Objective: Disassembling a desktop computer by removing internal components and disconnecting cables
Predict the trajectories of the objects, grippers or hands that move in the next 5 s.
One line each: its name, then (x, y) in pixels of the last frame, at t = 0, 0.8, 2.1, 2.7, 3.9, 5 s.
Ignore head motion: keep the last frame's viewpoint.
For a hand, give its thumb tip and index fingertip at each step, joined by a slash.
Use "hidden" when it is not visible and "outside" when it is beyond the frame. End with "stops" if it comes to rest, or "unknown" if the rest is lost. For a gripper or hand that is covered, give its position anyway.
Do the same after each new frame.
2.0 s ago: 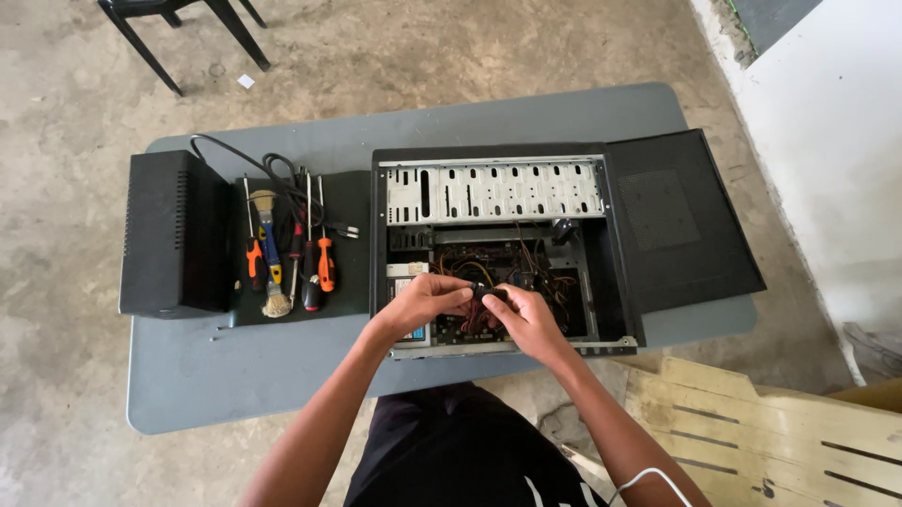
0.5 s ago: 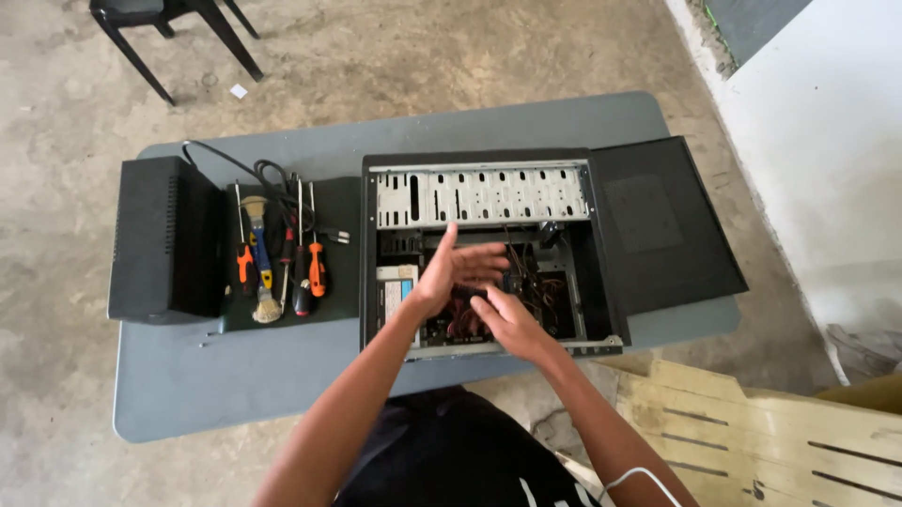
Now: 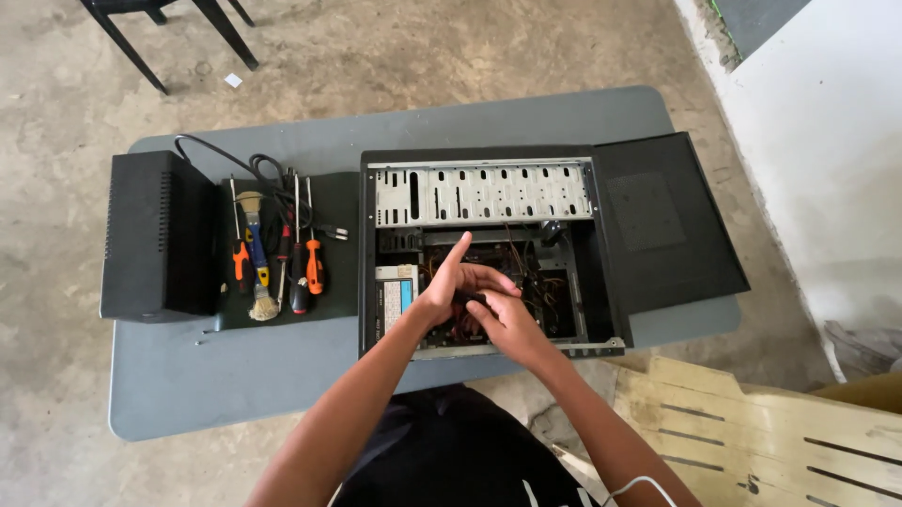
left hand: (465, 234)/(513, 284) (428, 225)/(475, 254) (457, 305)/(459, 289) (455, 310)/(450, 302) (457, 303)/(443, 302) (451, 272)/(446, 301)

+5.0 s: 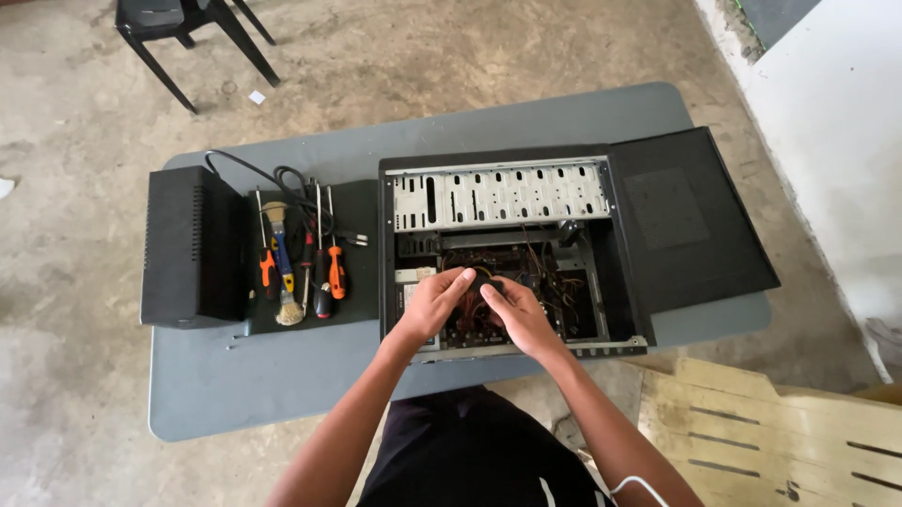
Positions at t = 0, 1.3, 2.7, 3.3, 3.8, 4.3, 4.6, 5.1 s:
power supply cable bundle with black connectors: (478, 290) (475, 300) (477, 297) (455, 308) (445, 299) (443, 296) (463, 292) (471, 290)
left hand: (468, 273)/(464, 301) (467, 272)/(455, 306) (475, 283)/(477, 280) (429, 219)/(495, 252) (424, 227)/(489, 266) (422, 228)/(475, 265) (456, 295)/(462, 270) (476, 300)/(474, 275)
right hand: (486, 289)/(481, 308) (475, 299)/(477, 325) (479, 292)/(484, 316) (456, 308)/(471, 326) (436, 305)/(441, 304) (434, 301)/(442, 296) (478, 297)/(478, 304) (480, 289)/(476, 311)

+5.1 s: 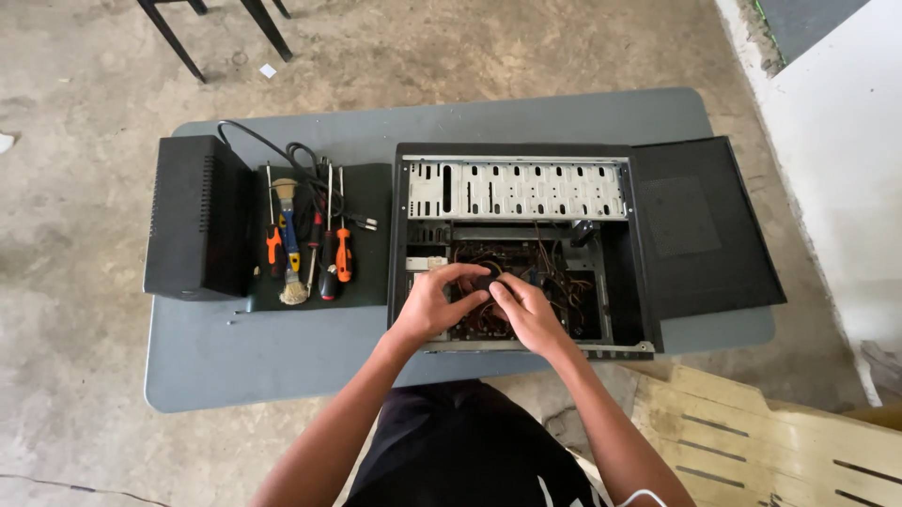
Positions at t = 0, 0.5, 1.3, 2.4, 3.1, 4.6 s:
power supply cable bundle with black connectors: (483, 284) (485, 281) (454, 236) (418, 253) stops
left hand: (488, 294)/(489, 269) (490, 298)/(489, 260) (440, 233)/(441, 219) (388, 246)/(388, 228) stops
right hand: (492, 284)/(486, 306) (496, 285)/(489, 293) (532, 254)/(517, 255) (473, 272)/(475, 281) (460, 280)/(466, 290) (464, 279)/(463, 285)

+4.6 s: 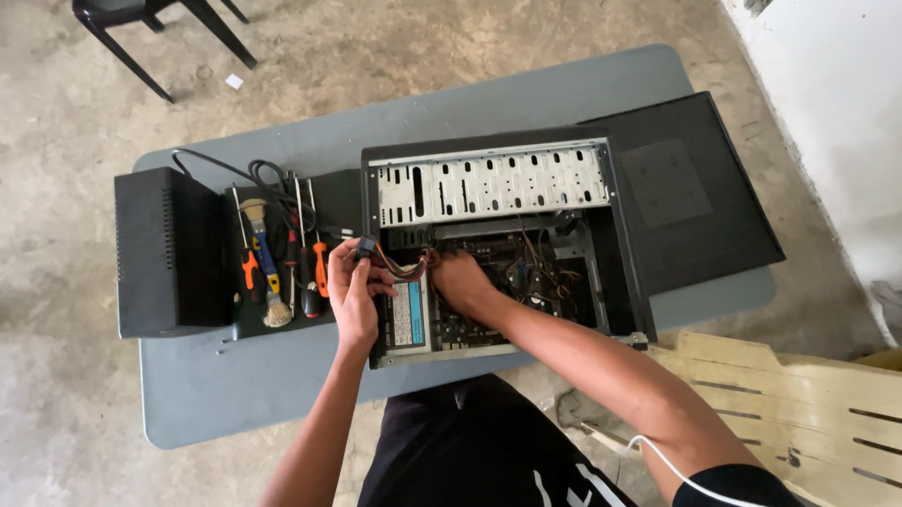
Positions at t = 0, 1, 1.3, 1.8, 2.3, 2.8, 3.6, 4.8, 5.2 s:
power supply cable bundle with black connectors: (392, 265) (393, 267) (396, 268) (394, 261) (393, 259) (398, 261) (398, 262) (391, 244) (421, 262)
left hand: (363, 261)/(361, 244) (364, 264)/(361, 246) (367, 265)/(363, 247) (365, 260)/(362, 245) (367, 260)/(364, 245) (371, 261)/(368, 246) (372, 262)/(369, 248) (352, 238)/(347, 223) (390, 256)/(389, 241)
right hand: (449, 278)/(448, 284) (446, 279)/(443, 283) (444, 279)/(441, 279) (439, 281)/(441, 273) (440, 286)/(442, 274) (445, 279)/(438, 275) (443, 276)/(445, 274) (535, 225)/(529, 228) (481, 261)/(510, 248)

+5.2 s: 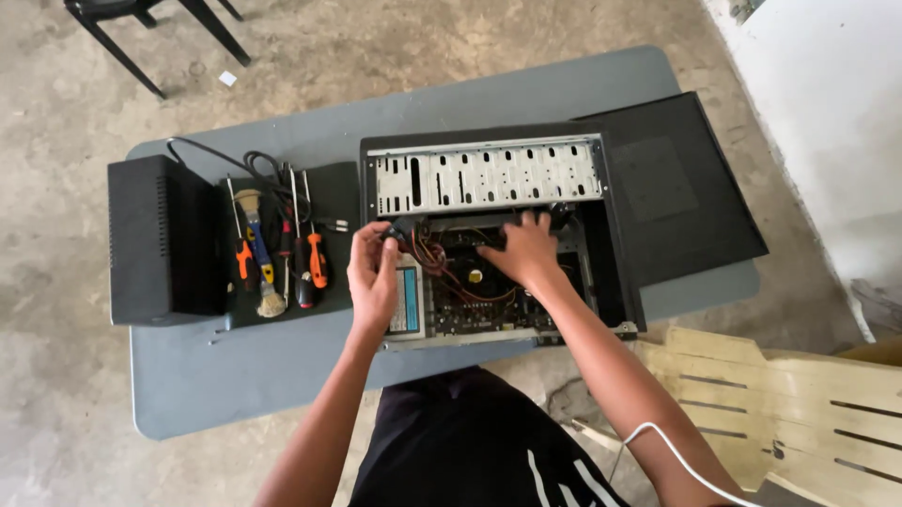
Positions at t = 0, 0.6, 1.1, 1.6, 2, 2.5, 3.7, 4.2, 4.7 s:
power supply cable bundle with black connectors: (420, 248) (428, 262) (389, 240) (387, 244) (441, 251) (442, 228) (375, 247) (355, 249) (468, 264)
left hand: (390, 241)/(390, 226) (406, 258)/(404, 242) (347, 234)/(354, 231) (336, 239)/(344, 235) (402, 246)/(400, 238) (461, 270)/(395, 188) (360, 226)/(345, 197) (365, 219)/(351, 203) (479, 303)/(464, 262)
right hand: (478, 250)/(506, 239) (474, 247)/(485, 238) (474, 244)/(478, 237) (471, 312)/(480, 305) (499, 264)/(503, 263) (488, 259)/(479, 256) (439, 276)/(450, 281) (498, 295)/(503, 287) (492, 283)/(470, 222)

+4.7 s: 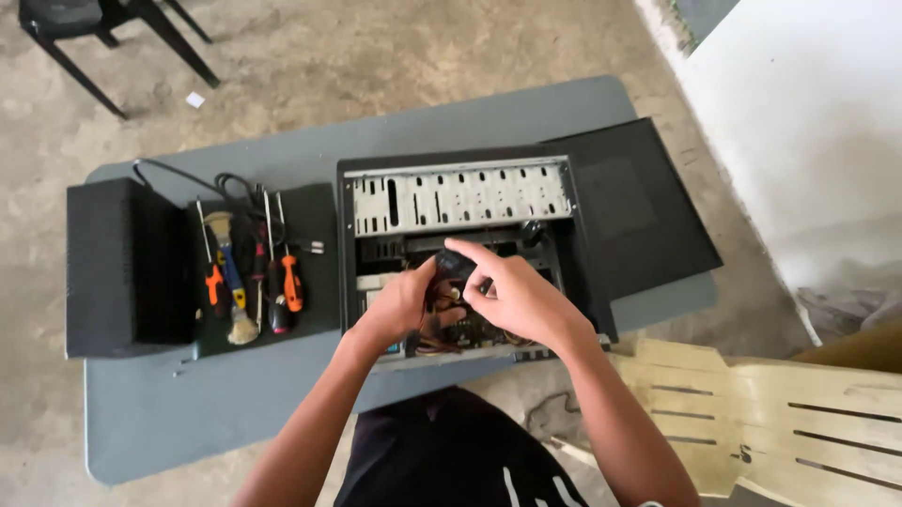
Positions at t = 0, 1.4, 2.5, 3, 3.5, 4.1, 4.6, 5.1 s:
power supply cable bundle with black connectors: (447, 282) (364, 285) (342, 284) (362, 246) stops
open black desktop computer case: (471, 253) (467, 246) (456, 238) stops
small orange and black screwdriver: (213, 273) (213, 273) (213, 273) (213, 273) (213, 273) (213, 273) (213, 273) (224, 291)
left hand: (458, 320)/(443, 280) (340, 245)/(357, 238) (281, 353)/(300, 341) (289, 329)/(286, 328) (299, 285)/(293, 285) (240, 331)/(212, 325) (263, 333)/(241, 318) (238, 317)/(211, 327)
right hand: (472, 299)/(449, 241) (542, 300)/(538, 317) (556, 316)/(569, 305) (542, 332)/(556, 308) (544, 353)/(552, 327) stops

